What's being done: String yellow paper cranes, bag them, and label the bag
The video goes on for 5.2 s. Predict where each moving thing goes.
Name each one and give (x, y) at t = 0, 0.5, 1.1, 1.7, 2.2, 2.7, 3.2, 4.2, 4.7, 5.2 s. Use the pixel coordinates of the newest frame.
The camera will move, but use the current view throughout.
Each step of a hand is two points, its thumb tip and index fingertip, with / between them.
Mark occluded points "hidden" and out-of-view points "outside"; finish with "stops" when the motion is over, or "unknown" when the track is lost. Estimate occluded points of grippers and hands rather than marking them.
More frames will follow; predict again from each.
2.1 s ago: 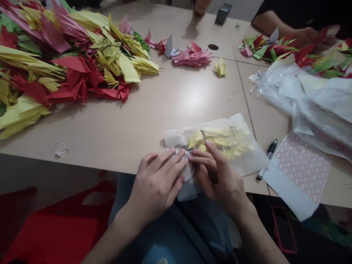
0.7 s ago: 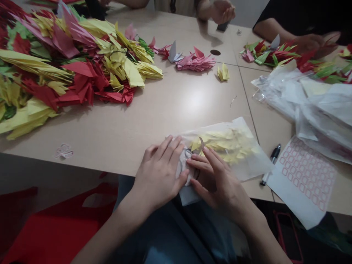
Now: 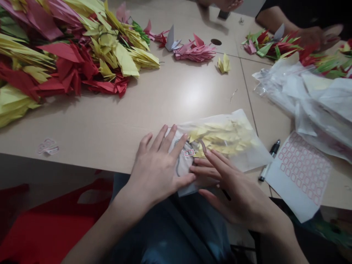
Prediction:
translucent bag of yellow paper cranes: (219, 147) (217, 145) (215, 145) (217, 144) (216, 145) (216, 144) stops
small red-bordered label sticker: (203, 146) (193, 136) (192, 134) (202, 138) (200, 140) (199, 138) (199, 136) (196, 139) stops
left hand: (192, 170)/(187, 136) (193, 171)/(188, 137) (193, 172)/(191, 139) (193, 173)/(192, 140) (197, 174)/(193, 140) (196, 175)/(193, 141) (191, 174)/(192, 140) (185, 176)/(188, 160) (183, 172)/(191, 158) (183, 171)/(191, 157)
right hand: (204, 186)/(204, 149) (198, 145)/(198, 141) (199, 159)/(195, 138) (205, 167)/(203, 143) (203, 169)/(204, 144) (201, 168)/(202, 141) (204, 167)/(202, 140) (204, 166)/(198, 142) stops

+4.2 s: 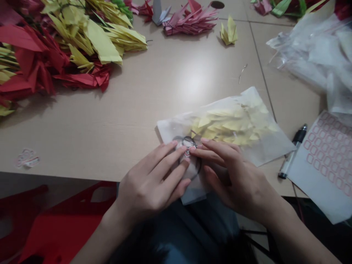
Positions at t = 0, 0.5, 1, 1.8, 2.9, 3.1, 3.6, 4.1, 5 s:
small red-bordered label sticker: (196, 135) (198, 134) (197, 134) (205, 127) (190, 152) stops
left hand: (186, 179)/(188, 160) (183, 175)/(192, 158) (183, 174)/(192, 157) (188, 182)/(197, 158) (190, 180)/(199, 156) (189, 181)/(199, 157) (190, 182)/(197, 157) (189, 182)/(198, 156) (189, 181)/(196, 160)
right hand: (208, 167)/(198, 140) (209, 168)/(201, 139) (207, 168)/(201, 140) (207, 170)/(209, 131) (195, 150)/(202, 162) (194, 151)/(199, 162) (193, 151)/(197, 161) (195, 152)/(200, 161) (189, 149)/(199, 162)

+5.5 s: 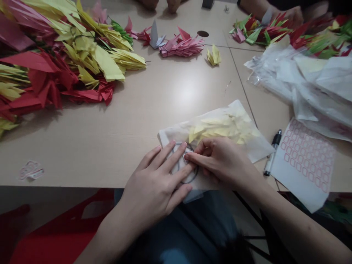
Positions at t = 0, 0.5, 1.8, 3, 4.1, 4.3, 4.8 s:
translucent bag of yellow paper cranes: (213, 139) (215, 139) (209, 148) (206, 147) (208, 147) (209, 150) (210, 159)
black and clear pen: (273, 153) (273, 153) (273, 153) (255, 168) (231, 135) (235, 138) (256, 153)
left hand: (190, 183)/(195, 163) (189, 184)/(194, 165) (188, 181)/(197, 162) (189, 182)/(196, 163) (195, 167)/(182, 131) (195, 167)/(182, 130) (187, 183)/(188, 154)
right hand: (188, 154)/(197, 164) (188, 152)/(199, 159) (242, 159)/(228, 149) (246, 156)/(253, 156) (212, 140)/(222, 124) (216, 140)/(224, 127) (207, 142)/(209, 139)

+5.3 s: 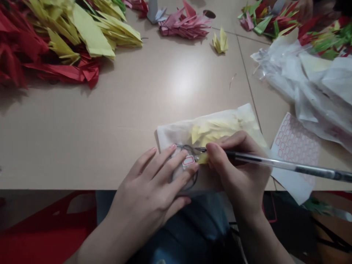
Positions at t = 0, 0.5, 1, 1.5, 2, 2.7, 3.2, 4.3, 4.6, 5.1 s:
black and clear pen: (275, 164) (246, 159) (238, 158) (236, 159) (236, 159) (237, 160) (236, 159) stops
right hand: (206, 144)/(219, 155) (201, 146)/(218, 165) (197, 147)/(210, 166) (196, 149)/(210, 167) (200, 147)/(210, 165) (203, 148)/(211, 165) (204, 147)/(215, 166) (199, 147)/(213, 162) (201, 149)/(215, 168) (198, 149)/(209, 169)

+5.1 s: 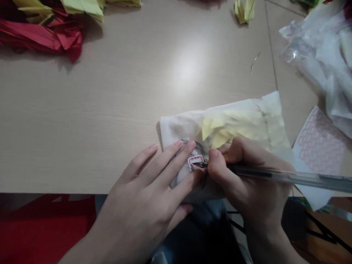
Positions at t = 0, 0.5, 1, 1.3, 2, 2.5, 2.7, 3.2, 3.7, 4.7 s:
black and clear pen: (278, 175) (277, 174) (276, 175) (276, 174) (276, 175) (276, 173) (276, 174) (276, 175) (303, 199) (309, 181)
right hand: (210, 148)/(224, 174) (211, 148)/(223, 174) (210, 150)/(225, 176) (212, 150)/(228, 177) (211, 151)/(228, 176) (215, 148)/(227, 172) (214, 150)/(229, 174) (216, 151)/(236, 177) (229, 153)/(248, 161) (216, 150)/(239, 172)

